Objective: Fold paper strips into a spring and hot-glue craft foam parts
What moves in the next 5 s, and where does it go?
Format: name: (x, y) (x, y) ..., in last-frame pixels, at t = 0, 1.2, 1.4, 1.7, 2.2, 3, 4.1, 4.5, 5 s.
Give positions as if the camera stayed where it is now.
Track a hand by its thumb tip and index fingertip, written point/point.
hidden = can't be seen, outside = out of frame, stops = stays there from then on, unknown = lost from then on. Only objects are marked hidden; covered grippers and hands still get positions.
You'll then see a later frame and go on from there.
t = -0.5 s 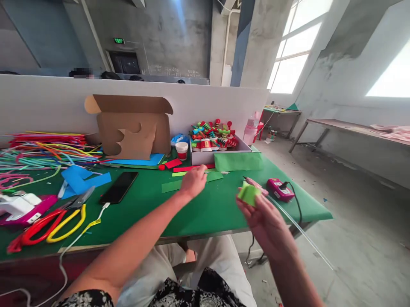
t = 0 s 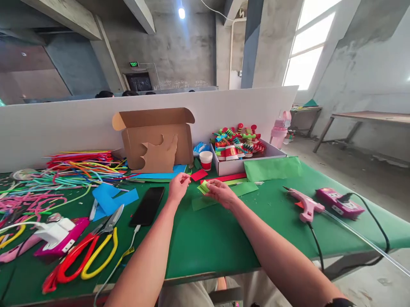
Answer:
left hand: (190, 179)/(191, 179) (211, 191)/(207, 191) (211, 190)/(207, 191) (206, 185)/(202, 185) (208, 187)/(204, 187) (208, 186)/(200, 190) (208, 187)/(205, 188) (210, 189)/(206, 188) (207, 186)/(204, 185)
right hand: (205, 183)/(208, 184) (208, 182)/(213, 185) (207, 181)/(212, 183) (214, 174)/(212, 181) (209, 181)/(210, 186) (206, 184)/(207, 187) (208, 179)/(207, 183) (207, 179)/(207, 183) (205, 185)/(208, 182)

